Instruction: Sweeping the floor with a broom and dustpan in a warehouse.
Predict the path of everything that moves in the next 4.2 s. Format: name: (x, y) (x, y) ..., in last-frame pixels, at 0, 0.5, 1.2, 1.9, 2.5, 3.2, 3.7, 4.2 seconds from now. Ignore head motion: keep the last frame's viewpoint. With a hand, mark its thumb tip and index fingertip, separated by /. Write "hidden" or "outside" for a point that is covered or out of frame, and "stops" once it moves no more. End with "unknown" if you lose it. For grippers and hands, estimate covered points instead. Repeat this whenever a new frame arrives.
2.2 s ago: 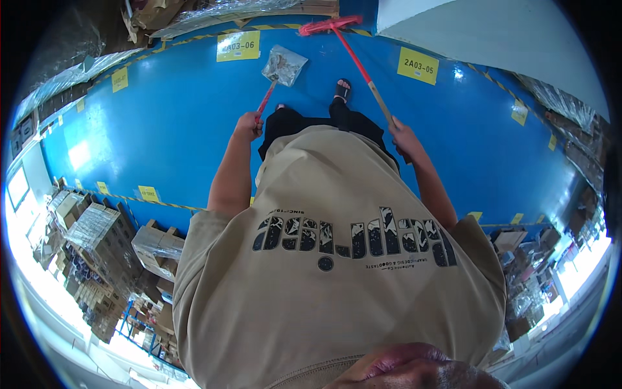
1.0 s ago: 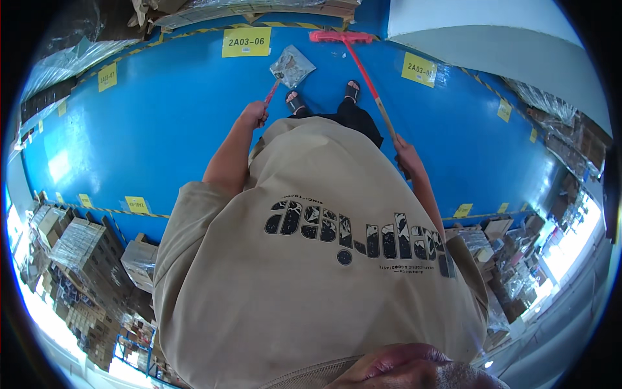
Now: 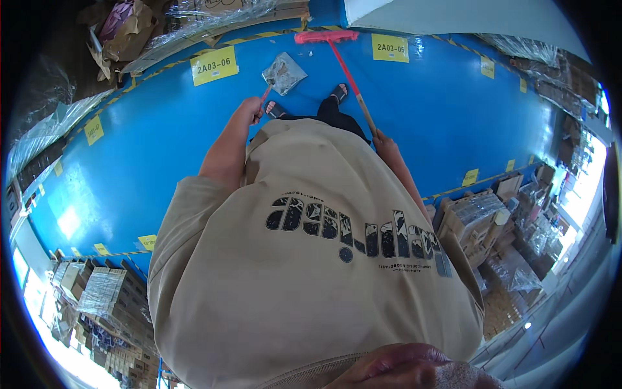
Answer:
red broom with long handle: (347, 73) (372, 78) (361, 88) (372, 80) (372, 94) (334, 74) (322, 81) (311, 94)
right hand: (376, 138)/(376, 129) (397, 153)/(395, 150) (378, 152)/(377, 153) (414, 167)/(416, 154) (430, 162)/(428, 147) (398, 151)/(401, 147) (383, 143)/(384, 136) (396, 163)/(395, 154)

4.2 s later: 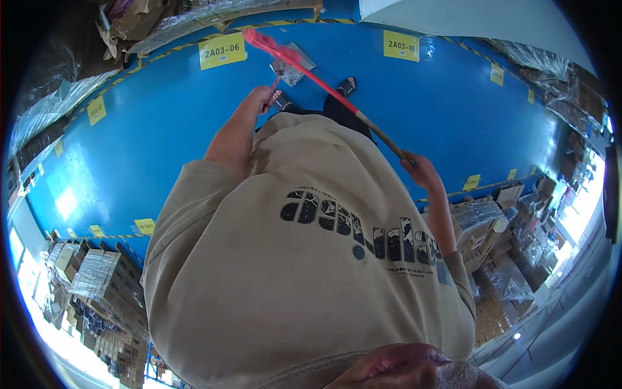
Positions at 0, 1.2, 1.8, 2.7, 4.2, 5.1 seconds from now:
red broom with long handle: (322, 85) (343, 83) (324, 78) (328, 67) (322, 82) (344, 84)
metal dustpan with red handle: (289, 71) (284, 70) (281, 73) (279, 73) (272, 73) (268, 74)
left hand: (272, 94)/(276, 95) (265, 97)/(266, 101) (266, 96)/(268, 100) (256, 100)/(258, 104) (243, 101)/(244, 105) (244, 102)/(245, 108)
right hand: (403, 161)/(403, 152) (421, 162)/(423, 156) (392, 142)/(394, 135) (385, 129)/(387, 121) (404, 154)/(403, 146) (398, 153)/(399, 147)

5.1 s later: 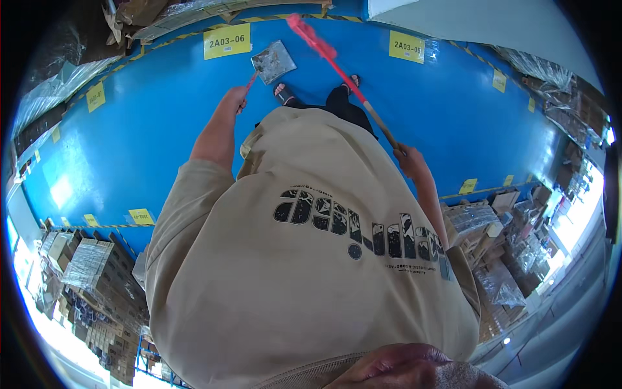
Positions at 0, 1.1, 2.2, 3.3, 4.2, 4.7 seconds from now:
red broom with long handle: (346, 79) (308, 83) (297, 84) (310, 78) (291, 91) (311, 66)
metal dustpan with red handle: (270, 65) (266, 70) (257, 76) (257, 76) (248, 85) (251, 83)
left hand: (245, 92)/(245, 99) (240, 95)/(240, 99) (234, 101)/(235, 106) (231, 102)/(229, 107) (224, 109)/(225, 113) (230, 110)/(229, 114)
right hand: (397, 150)/(398, 144) (385, 143)/(385, 142) (383, 145)/(383, 138) (396, 146)/(394, 149) (386, 144)/(384, 146) (379, 119)/(382, 116)

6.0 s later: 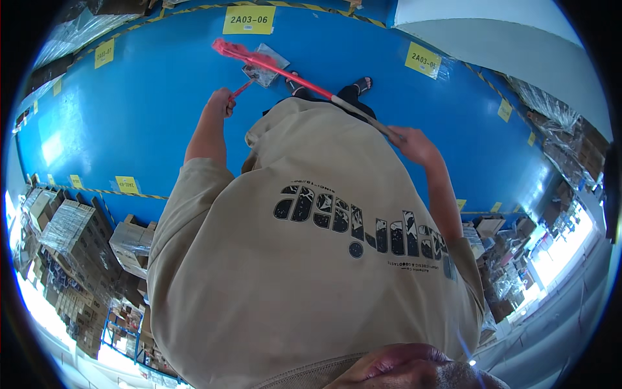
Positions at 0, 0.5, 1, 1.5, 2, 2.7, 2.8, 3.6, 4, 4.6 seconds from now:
red broom with long handle: (302, 83) (313, 53) (312, 71) (320, 76) (339, 48) (295, 81) (293, 79) (320, 26) (283, 32) (200, 92)
metal dustpan with red handle: (261, 72) (263, 69) (257, 71) (258, 71) (255, 72) (259, 74) (258, 75) (252, 92) (243, 124) (219, 153)
left hand: (231, 95)/(231, 98) (229, 99)/(228, 102) (228, 104)/(227, 108) (219, 102)/(219, 108) (224, 102)/(222, 106) (228, 103)/(227, 107) (227, 105)/(226, 109) (259, 146)/(261, 146) (267, 162)/(270, 163) (248, 178)/(249, 178)
right hand: (392, 137)/(392, 136) (381, 108)/(383, 107) (399, 129)/(400, 123) (389, 135)/(389, 133) (412, 116)/(413, 106) (392, 132)/(388, 127) (395, 128)/(391, 122) (412, 63)/(410, 53) (388, 49)/(384, 37) (280, 59)/(273, 46)

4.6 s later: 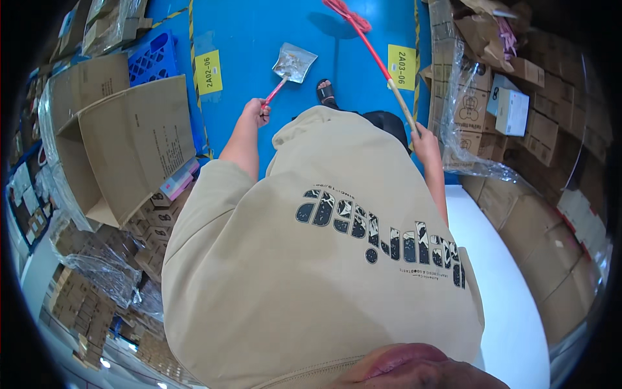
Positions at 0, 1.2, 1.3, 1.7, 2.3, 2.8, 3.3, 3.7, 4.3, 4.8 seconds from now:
red broom with long handle: (377, 58) outside outside (161, 36) (185, 11) outside outside outside outside outside
metal dustpan with red handle: (292, 66) (214, 59) (210, 61) (197, 77) (191, 84) (182, 57) (176, 27) (177, 7) outside outside
left hand: (265, 101)/(267, 103) (230, 96)/(233, 96) (229, 99)/(231, 99) (221, 106)/(223, 105) (219, 108)/(223, 108) (202, 86)/(205, 86) (187, 55)/(189, 55) (183, 30)/(185, 30) (179, 28)/(181, 27) (171, 14)/(173, 14)
right hand: (414, 133)/(418, 124) outside outside outside outside outside outside outside outside outside

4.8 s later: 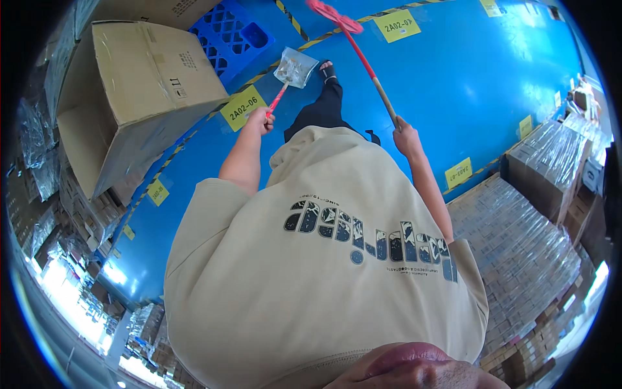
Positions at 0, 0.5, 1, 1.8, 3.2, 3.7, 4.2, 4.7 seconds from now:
red broom with long handle: (363, 59) (297, 5) (312, 11) (375, 13) (355, 9) (333, 25) (354, 3) (347, 10)
metal dustpan with red handle: (294, 72) (282, 63) (288, 58) (292, 52) (291, 48) stops
left hand: (270, 110)/(271, 112) (270, 106)/(271, 108) (276, 102)/(278, 105) (276, 94)/(277, 96) (279, 76)/(281, 79) (279, 74)/(280, 77) (280, 78)/(283, 81) (284, 78)/(285, 81)
right hand: (399, 129)/(398, 117) (336, 35)/(334, 32) (362, 55)/(360, 40) (437, 71)/(431, 59) (425, 57)/(422, 52) (425, 61)/(417, 61) (420, 47)/(415, 36) (401, 49)/(399, 45)

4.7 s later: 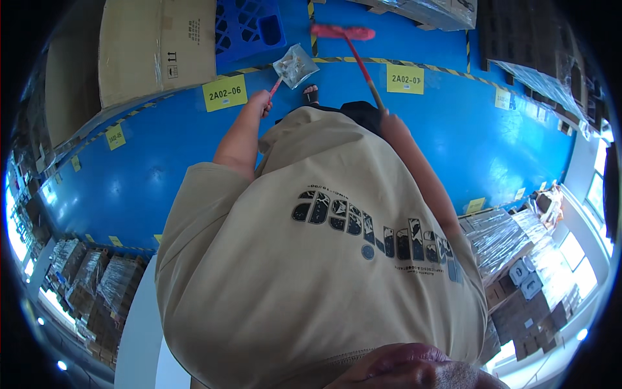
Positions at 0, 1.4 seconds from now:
red broom with long handle: (360, 62) (376, 94)
metal dustpan with red handle: (293, 69) (292, 87)
left hand: (271, 95)/(271, 99) (263, 121)/(261, 124)
right hand: (386, 122)/(386, 115) (406, 158)/(407, 156)

